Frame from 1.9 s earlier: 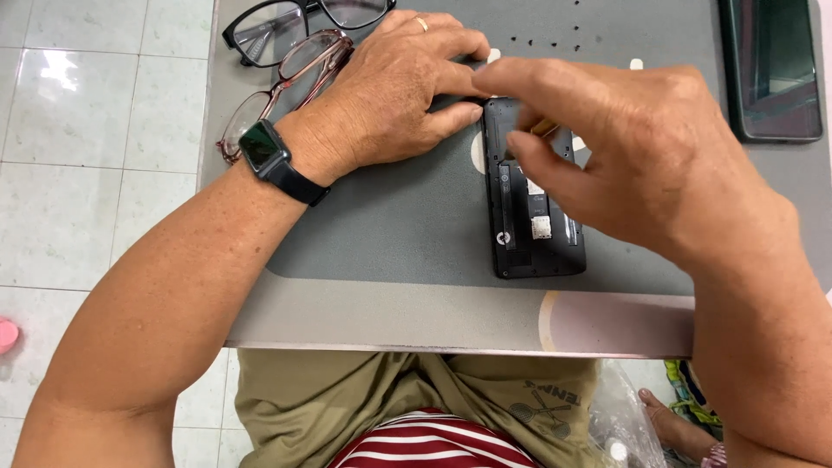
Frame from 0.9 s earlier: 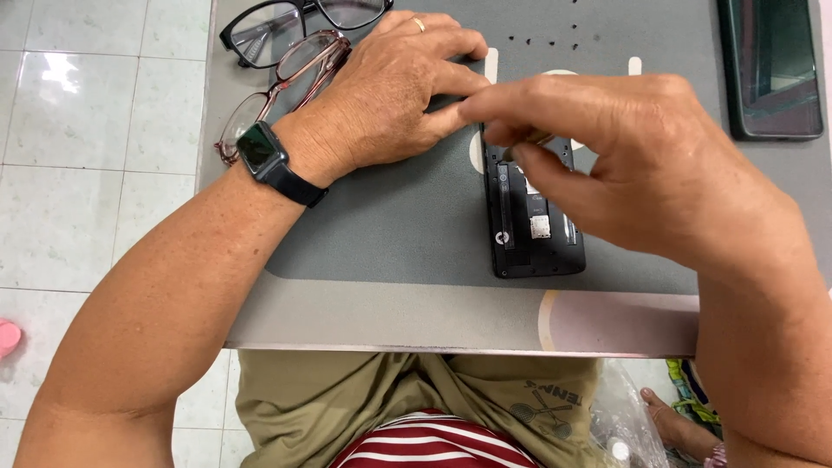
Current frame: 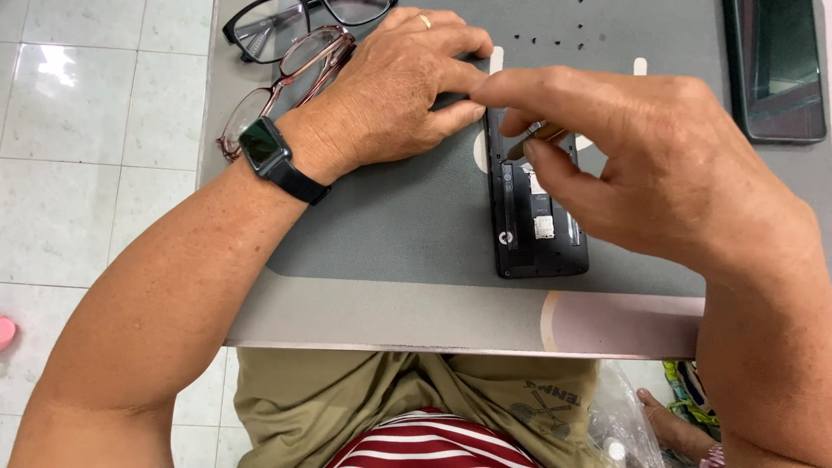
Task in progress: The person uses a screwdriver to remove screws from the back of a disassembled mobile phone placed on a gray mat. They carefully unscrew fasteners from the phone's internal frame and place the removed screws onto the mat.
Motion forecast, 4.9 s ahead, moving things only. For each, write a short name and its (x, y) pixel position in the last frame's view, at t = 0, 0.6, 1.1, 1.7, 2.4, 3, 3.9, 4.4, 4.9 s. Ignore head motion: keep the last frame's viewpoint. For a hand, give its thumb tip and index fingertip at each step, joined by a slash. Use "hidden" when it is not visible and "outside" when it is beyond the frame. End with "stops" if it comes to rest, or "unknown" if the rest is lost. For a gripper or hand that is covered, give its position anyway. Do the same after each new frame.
gold precision screwdriver: (543, 134) (555, 119) (558, 123) (553, 121) (549, 122) (555, 116) outside outside outside
left hand: (477, 101)/(486, 100) (484, 100)/(492, 99) (478, 94)/(469, 114) (485, 90)/(479, 109) (480, 91)/(483, 110) (475, 94)/(489, 104) (493, 10)/(500, 12) (527, 1)/outside outside/(508, 5)
right hand: (556, 135)/(475, 87) (522, 102)/(507, 59) (539, 100)/(514, 59) (534, 117)/(503, 72) (527, 129)/(497, 69) (557, 122)/(502, 62) outside outside outside

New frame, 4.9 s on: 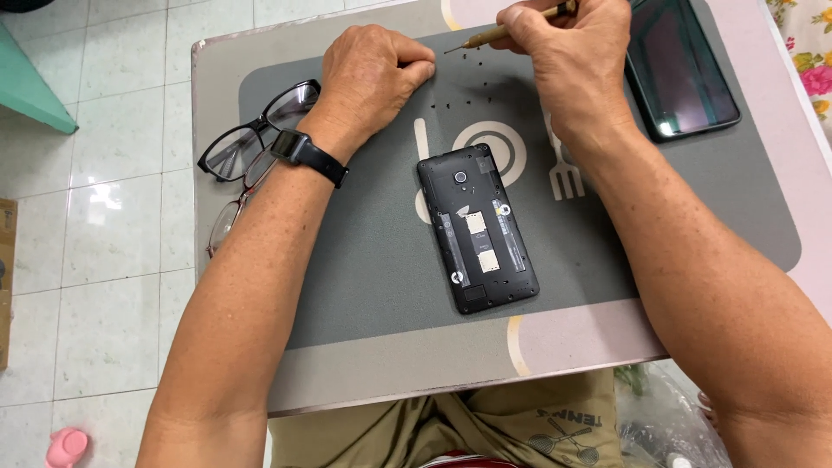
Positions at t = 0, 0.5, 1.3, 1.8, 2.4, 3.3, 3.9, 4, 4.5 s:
gold precision screwdriver: (507, 30) (543, 15) (472, 178) (468, 179) (449, 198) (442, 196) (447, 194) (436, 212) (441, 206)
left hand: (420, 67)/(423, 83) (409, 58)/(431, 59) (406, 123)/(395, 126) (378, 125)/(385, 131) (371, 155)/(383, 166) (384, 161)/(397, 163) (415, 147)/(380, 173) (406, 135)/(384, 175) (403, 174)/(392, 190)
right hand: (501, 9)/(513, 14) outside (423, 148)/(429, 161) (426, 151)/(430, 166) (450, 184)/(404, 195) (440, 181)/(398, 184) (435, 180)/(405, 182) (459, 198)/(400, 205) (428, 196)/(396, 198)

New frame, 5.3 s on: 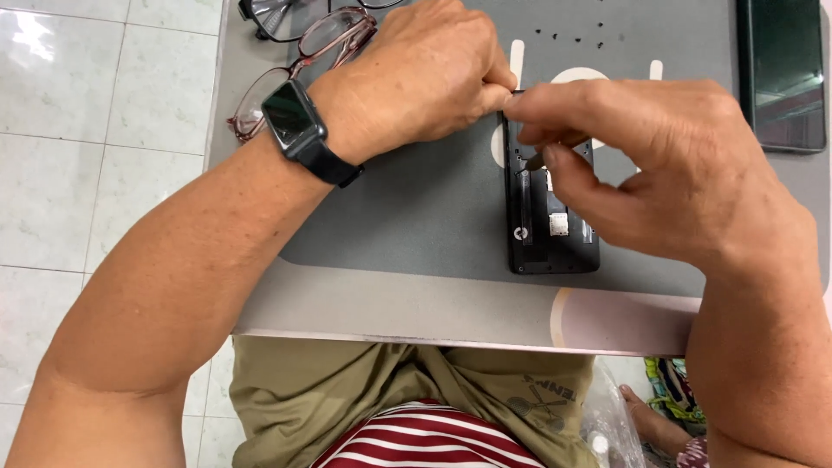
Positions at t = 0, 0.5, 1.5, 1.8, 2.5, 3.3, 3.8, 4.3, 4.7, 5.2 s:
gold precision screwdriver: (554, 148) (576, 131) (565, 144) (562, 146) (570, 138) (582, 128) (575, 129) (569, 138) (576, 132) (569, 137)
left hand: (479, 95)/(456, 84) (490, 88)/(477, 112) (481, 89)/(503, 112) (480, 94)/(508, 110) (482, 88)/(488, 116) (491, 92)/(511, 101) (485, 91)/(510, 99) (477, 87)/(510, 109) (481, 89)/(502, 108) (480, 89)/(515, 103)
right hand: (567, 134)/(513, 107) (558, 127)/(532, 83) (576, 147)/(514, 127) (571, 148)/(507, 115) (547, 138)/(522, 118) (547, 126)/(542, 91) (552, 138)/(529, 91) (568, 144)/(524, 119) (557, 124)/(538, 89) (575, 139)/(530, 97)

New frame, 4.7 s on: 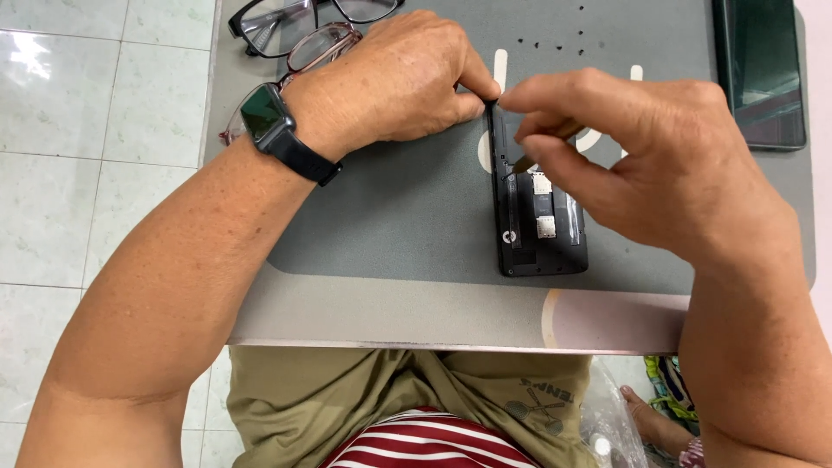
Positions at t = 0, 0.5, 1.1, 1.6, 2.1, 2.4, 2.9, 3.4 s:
gold precision screwdriver: (556, 138) (550, 143) (545, 142) (538, 151) (556, 146) (548, 146) (549, 145) (565, 130)
left hand: (467, 98)/(488, 116) (466, 98)/(501, 110) (475, 101)/(496, 108) (466, 101)/(494, 126) (468, 98)/(507, 111) (477, 100)/(504, 120) (465, 96)/(501, 120) (472, 101)/(499, 107)
right hand: (539, 131)/(518, 98) (556, 145)/(511, 106) (548, 132)/(497, 97) (544, 150)/(489, 128) (527, 140)/(514, 102) (535, 146)/(493, 113) (557, 144)/(501, 107) (566, 131)/(523, 85)

